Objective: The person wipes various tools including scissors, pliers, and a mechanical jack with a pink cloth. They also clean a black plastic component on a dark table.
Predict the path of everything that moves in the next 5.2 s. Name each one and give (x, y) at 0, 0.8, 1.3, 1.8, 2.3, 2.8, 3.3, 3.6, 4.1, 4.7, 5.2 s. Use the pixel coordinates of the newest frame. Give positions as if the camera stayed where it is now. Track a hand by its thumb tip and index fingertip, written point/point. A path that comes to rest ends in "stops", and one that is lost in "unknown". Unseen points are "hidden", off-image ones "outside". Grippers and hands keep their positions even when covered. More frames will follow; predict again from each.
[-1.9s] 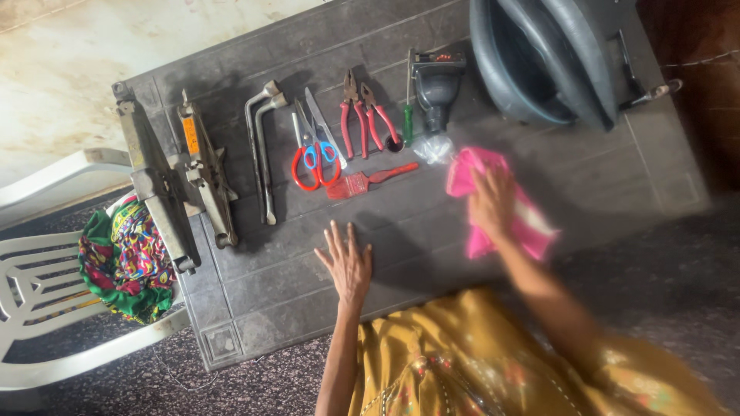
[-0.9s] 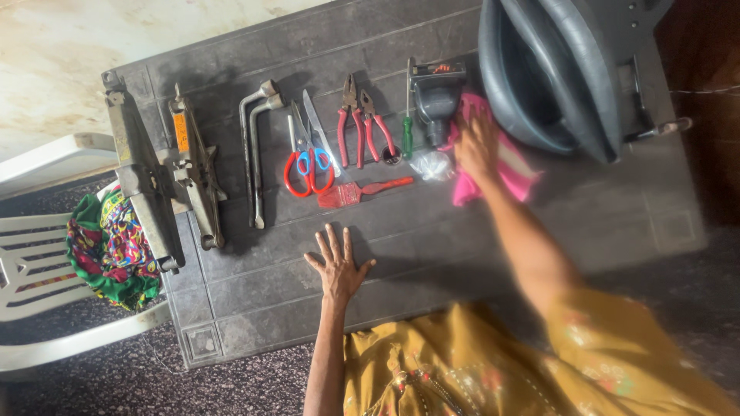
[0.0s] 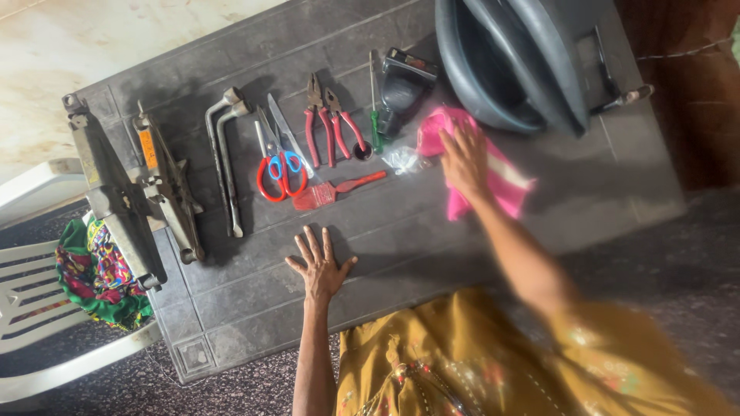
pink cloth: (476, 165) (549, 193) (617, 200) (609, 227) (522, 244) (446, 272) (394, 290) (389, 288) (382, 276) stops
red paintbrush: (336, 190) (336, 190) (336, 190) (336, 190) (336, 190) (336, 190) (336, 190) (336, 190) (340, 204) (371, 184) (338, 136)
left hand: (356, 259)/(324, 229) (355, 259)/(321, 229) (356, 261)/(323, 230) (355, 261)/(321, 230) (347, 265)/(323, 243) (334, 290)/(314, 271) (332, 298)/(316, 277) (331, 302)/(314, 281) (327, 304)/(311, 282) (328, 301)/(311, 280) (327, 249)/(303, 230)
right hand: (444, 154)/(442, 129) (527, 175)/(531, 153) (615, 176)/(633, 154) (606, 203)/(624, 187) (510, 232)/(512, 210) (420, 263)/(409, 245) (379, 283)/(360, 275) (385, 243)/(369, 235) (374, 203)/(357, 191) (388, 197)/(387, 185) (353, 144)/(346, 138)

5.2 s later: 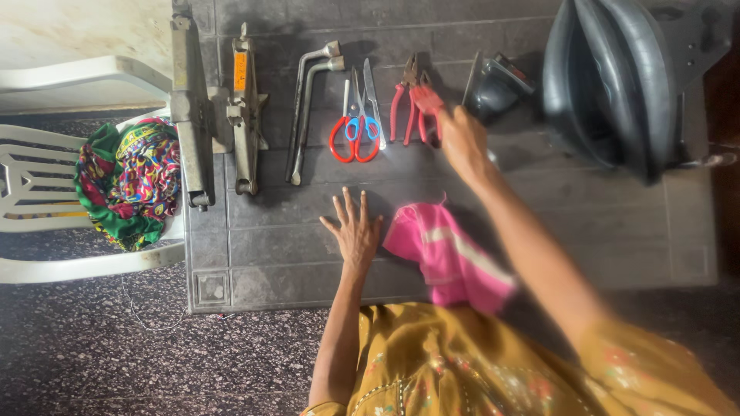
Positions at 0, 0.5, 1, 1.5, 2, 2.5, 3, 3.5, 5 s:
pink cloth: (446, 254) (446, 254) (446, 254) (446, 254) (446, 254) (446, 254) (446, 254) (436, 251) (502, 224)
red paintbrush: (437, 110) (439, 96) (422, 137) (430, 115) (459, 176) (425, 103) (419, 101) stops
left hand: (380, 217)/(363, 192) (384, 217)/(362, 190) (385, 217)/(362, 189) (385, 218)/(362, 190) (384, 218)/(360, 190) (382, 218)/(359, 191) (382, 220)/(360, 193) (383, 222)/(360, 194) (371, 231)/(361, 206)
right hand: (446, 123)/(441, 115) (455, 107)/(447, 107) (431, 145)/(432, 144) (441, 128)/(435, 119) (468, 188)/(463, 180) (435, 133)/(435, 122) (422, 145)/(424, 129) (414, 257)/(408, 224) (491, 215)/(496, 195)

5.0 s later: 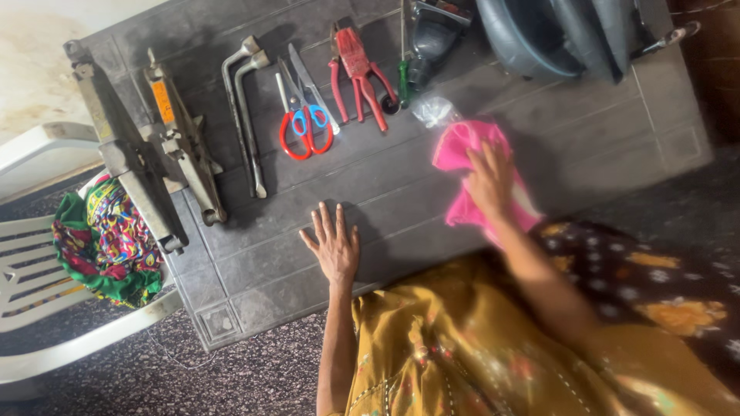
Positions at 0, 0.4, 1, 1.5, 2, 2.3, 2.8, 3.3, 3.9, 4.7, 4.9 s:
pink cloth: (483, 179) (503, 167) (550, 139) (587, 120) (586, 132) (597, 127) (628, 108) (664, 112) (671, 154) (545, 189) (518, 202)
left hand: (355, 227)/(337, 205) (352, 225)/(336, 203) (351, 225)/(334, 203) (355, 221)/(337, 200) (351, 225)/(335, 204) (352, 226)/(335, 204) (351, 227)/(335, 206) (355, 229)/(338, 208) (353, 228)/(335, 206) (356, 240)/(340, 219) (350, 243)/(333, 224)
right hand: (471, 171)/(470, 150) (489, 159)/(489, 139) (537, 134)/(540, 115) (577, 115)/(584, 91) (573, 123)/(596, 90) (590, 114)/(606, 84) (628, 89)/(650, 62) (663, 102)/(693, 82) (653, 151)/(697, 125) (539, 188)/(549, 168) (515, 201)/(517, 183)

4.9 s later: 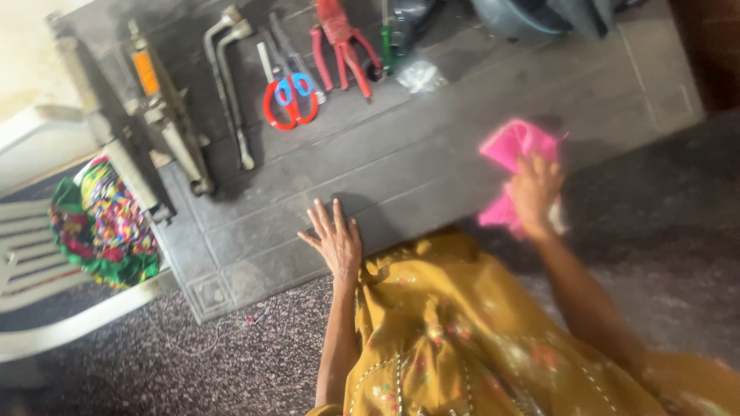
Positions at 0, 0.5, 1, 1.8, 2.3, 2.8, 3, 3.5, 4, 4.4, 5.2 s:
pink cloth: (520, 173) (448, 193) (374, 193) (354, 198) (147, 121) (149, 114) (153, 127) (195, 178) (180, 154) (203, 194) (274, 176)
left hand: (351, 219)/(333, 200) (352, 227)/(331, 209) (350, 230)/(330, 212) (208, 224)/(186, 222) (193, 175)/(148, 175) (184, 177)/(144, 170) (182, 175)/(145, 168) (201, 182)/(178, 173) (214, 183)/(191, 176) (165, 205)/(168, 193) (243, 179)/(271, 180)
right hand: (517, 175)/(520, 156) (435, 197)/(430, 185) (368, 180)/(353, 169) (356, 200)/(335, 198) (147, 99)/(107, 97) (146, 114)/(111, 121) (157, 133)/(123, 138) (206, 183)/(180, 189) (181, 160)/(156, 160) (215, 180)/(182, 182) (299, 158)/(287, 147)

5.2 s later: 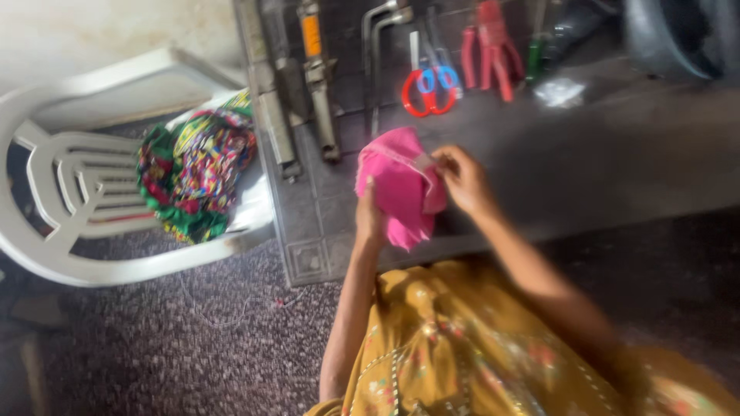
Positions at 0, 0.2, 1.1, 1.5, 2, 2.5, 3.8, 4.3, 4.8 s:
pink cloth: (399, 185) (399, 198) (359, 203) (395, 177) (360, 198) (347, 182) (274, 74) (264, 35) (258, 19)
left hand: (366, 182)/(380, 189) (358, 196)/(369, 190) (325, 184)/(331, 172) (336, 193)/(324, 174) (353, 188)/(346, 163) (337, 169)/(340, 144) (306, 159)/(263, 131) (302, 163)/(261, 133) (304, 165)/(263, 134)
right hand: (435, 172)/(429, 160) (473, 173)/(465, 155) (403, 208)/(401, 207) (392, 169)/(388, 148) (334, 172)/(317, 141) (329, 152)/(317, 127) (261, 84)/(248, 93) (253, 56)/(234, 64) (255, 77)/(255, 78)

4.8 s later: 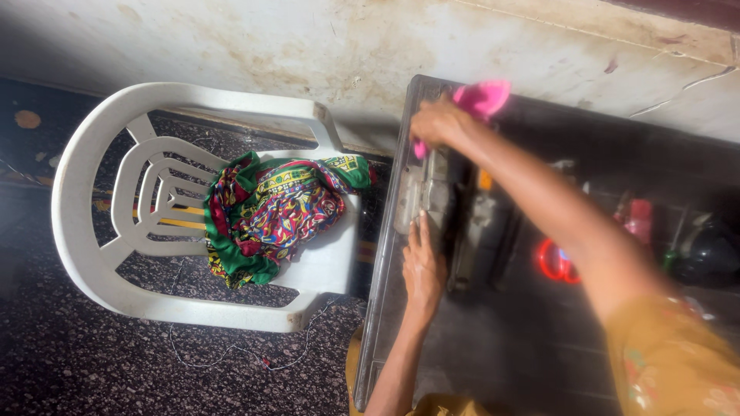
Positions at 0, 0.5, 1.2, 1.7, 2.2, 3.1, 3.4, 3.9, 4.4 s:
pink cloth: (468, 110) (452, 142) (454, 109) (453, 179) (425, 161) (434, 239) (423, 301) (443, 238) (422, 283)
left hand: (432, 257)/(418, 212) (432, 257)/(417, 211) (430, 258)/(416, 212) (429, 258)/(414, 216) (430, 278)/(399, 250) (393, 279)/(400, 263) (376, 284)/(402, 270) (407, 286)/(395, 265) (402, 285)/(389, 263)
right hand: (427, 148)/(421, 145) (451, 143)/(421, 147) (459, 104)/(456, 76) (422, 175)/(399, 170) (392, 196)/(392, 193) (441, 264)/(405, 247) (425, 320)/(398, 304) (451, 232)/(464, 204) (421, 266)/(434, 240)

